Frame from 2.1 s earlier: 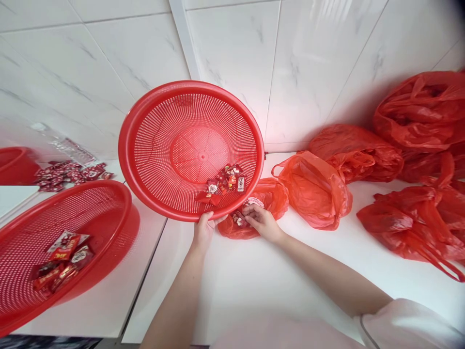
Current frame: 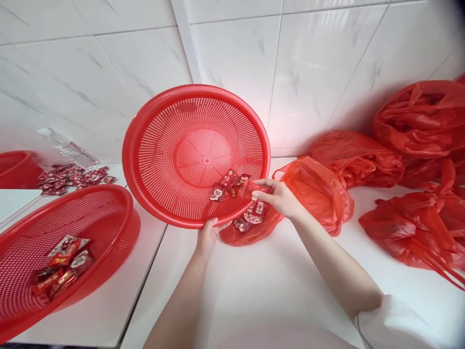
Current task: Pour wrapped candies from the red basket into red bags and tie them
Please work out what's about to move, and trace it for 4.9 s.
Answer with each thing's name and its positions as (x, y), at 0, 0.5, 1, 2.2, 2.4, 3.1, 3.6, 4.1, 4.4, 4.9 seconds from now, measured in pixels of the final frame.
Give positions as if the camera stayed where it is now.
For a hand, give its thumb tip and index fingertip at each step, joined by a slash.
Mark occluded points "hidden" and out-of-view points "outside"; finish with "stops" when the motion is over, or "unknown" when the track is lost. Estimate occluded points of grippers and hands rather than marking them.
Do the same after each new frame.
red perforated plastic basket: (197, 156) (176, 153) (193, 153) (179, 153) (182, 153) (227, 157) (210, 155) (181, 153) (182, 153) (233, 156)
dark red candy with white logo: (217, 194) (207, 191) (216, 192) (208, 192) (210, 193) (230, 198) (221, 196) (209, 192) (211, 193) (232, 199)
red patterned candy packet: hidden (218, 176) (230, 178) (221, 177) (223, 178) (245, 187) (236, 184) (222, 178) (223, 178) (247, 187)
left hand: (218, 216)/(214, 202) (210, 213)/(209, 205) (218, 216)/(215, 203) (209, 214)/(207, 204) (211, 215)/(210, 204) (227, 222)/(228, 210) (220, 218)/(219, 205) (210, 214)/(209, 205) (211, 215)/(210, 206) (229, 224)/(230, 213)
right hand: (253, 193)/(251, 184) (257, 203)/(252, 196) (256, 197)/(251, 195) (256, 206)/(252, 204) (257, 204)/(252, 203) (255, 204)/(244, 200) (248, 214)/(246, 211) (263, 196)/(260, 196) (266, 191)/(260, 188) (254, 204)/(245, 198)

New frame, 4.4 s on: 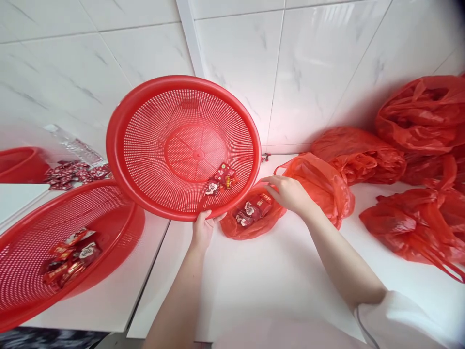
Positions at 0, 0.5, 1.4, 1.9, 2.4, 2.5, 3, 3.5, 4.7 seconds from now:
red perforated plastic basket: (185, 148) (235, 151) (185, 149) (246, 155) (197, 147) (188, 145) (186, 150) (191, 152) (196, 152)
dark red candy with white logo: (212, 188) (233, 194) (211, 189) (244, 199) (215, 189) (210, 188) (209, 188) (212, 189) (213, 191)
red patterned candy packet: (225, 174) (248, 182) (224, 175) (255, 190) (272, 180) (274, 181) (271, 178) (274, 174) (268, 183)
left hand: (212, 209)/(212, 200) (230, 218)/(231, 208) (213, 209)/(211, 201) (240, 223)/(242, 208) (221, 213)/(218, 199) (214, 209)/(209, 196) (214, 209)/(208, 196) (215, 209)/(212, 199) (215, 210)/(214, 200)
right hand: (267, 186)/(261, 184) (254, 199)/(246, 193) (265, 193)/(268, 190) (253, 203)/(245, 183) (268, 178)/(269, 188) (273, 173)/(271, 187) (274, 169)/(267, 185) (266, 177)/(273, 188) (267, 172)/(262, 178)

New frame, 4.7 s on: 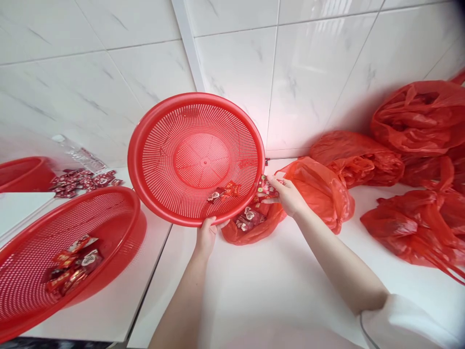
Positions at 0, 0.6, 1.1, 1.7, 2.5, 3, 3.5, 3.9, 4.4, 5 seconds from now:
red perforated plastic basket: (197, 159) (181, 158) (195, 154) (243, 162) (197, 156) (228, 160) (200, 160) (191, 158) (235, 161) (210, 160)
dark red candy with white logo: (214, 196) (207, 195) (215, 195) (238, 198) (216, 190) (233, 196) (220, 192) (214, 191) (234, 200) (222, 197)
small orange-red wrapped candy: hidden hidden hidden hidden (234, 191) (237, 205) (230, 193) (225, 192) (241, 213) (250, 203)
left hand: (216, 215)/(215, 205) (212, 214)/(211, 211) (219, 216)/(217, 206) (235, 225)/(239, 214) (219, 216)/(216, 204) (228, 221)/(231, 211) (216, 215)/(217, 212) (214, 215)/(213, 206) (231, 222)/(232, 209) (220, 217)/(219, 207)

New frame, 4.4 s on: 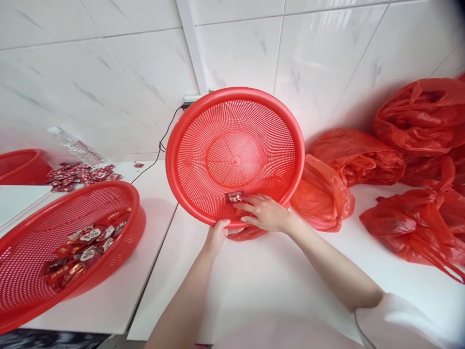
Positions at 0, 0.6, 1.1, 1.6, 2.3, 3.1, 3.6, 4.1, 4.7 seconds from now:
red perforated plastic basket: (235, 157) (210, 155) (189, 152) (194, 152) (196, 152) (194, 151) (197, 151) (241, 154) (184, 154)
dark red candy with white logo: (234, 197) (222, 193) (211, 190) (213, 191) (214, 192) (214, 191) (216, 191) (238, 204) (265, 188)
small orange-red wrapped candy: (241, 209) (251, 199) hidden hidden hidden hidden hidden hidden hidden
left hand: (231, 219)/(232, 205) (220, 213)/(219, 203) (210, 210)/(207, 199) (213, 211)/(212, 201) (213, 211)/(214, 205) (212, 211)/(212, 203) (215, 212)/(214, 202) (233, 221)/(234, 207) (209, 210)/(210, 207)
right hand: (243, 220)/(236, 206) (251, 201)/(243, 197) (253, 205)/(246, 204) (259, 197)/(256, 199) (258, 217)/(254, 208) (257, 217)/(256, 221) (273, 185)/(271, 187) (243, 225)/(236, 204) (271, 191)/(268, 192)

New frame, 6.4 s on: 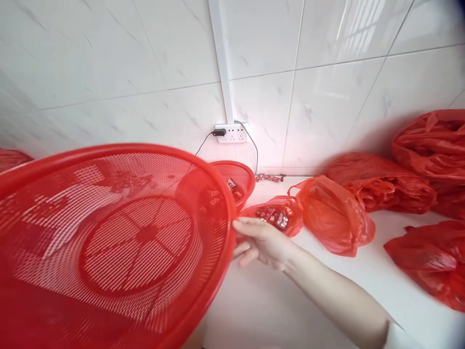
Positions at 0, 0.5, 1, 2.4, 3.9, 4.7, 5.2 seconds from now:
red perforated plastic basket: (120, 247) (90, 269) (143, 231) stops
red plastic bag of candies: (275, 217) (275, 217) (275, 217) (278, 246) (280, 220) (287, 225) (278, 218)
right hand: (231, 223)/(221, 229) (162, 251)/(156, 255) unknown

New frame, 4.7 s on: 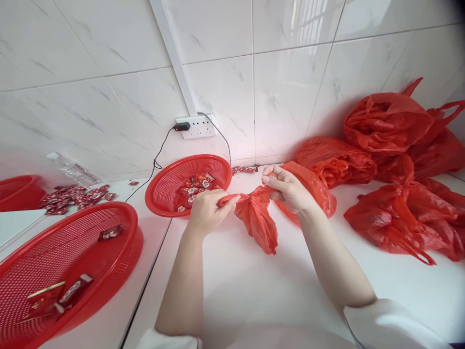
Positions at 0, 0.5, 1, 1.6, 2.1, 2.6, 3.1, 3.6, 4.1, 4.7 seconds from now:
red plastic bag of candies: (258, 219) (248, 215) (258, 227) (430, 172) (451, 202) (428, 200) stops
empty translucent red plastic bag: (311, 190) (311, 190) (311, 190) (311, 190) (311, 190) (298, 194) (298, 236) (293, 256) (262, 233) (259, 242)
left hand: (237, 197)/(227, 212) (205, 204)/(200, 217) (224, 214)/(213, 225) (214, 206)/(212, 203) (219, 209)/(217, 204) (227, 210)/(226, 205) (226, 205)/(228, 199) (268, 255)/(276, 262) (239, 245)/(231, 256) (237, 265)/(247, 234)
right hand: (263, 178)/(267, 178) (288, 176)/(285, 175) (257, 221)/(256, 210) outside/(463, 174) (417, 176)/(424, 175) (303, 190)/(305, 188) (307, 182)/(295, 194) (294, 207)/(288, 214) unknown

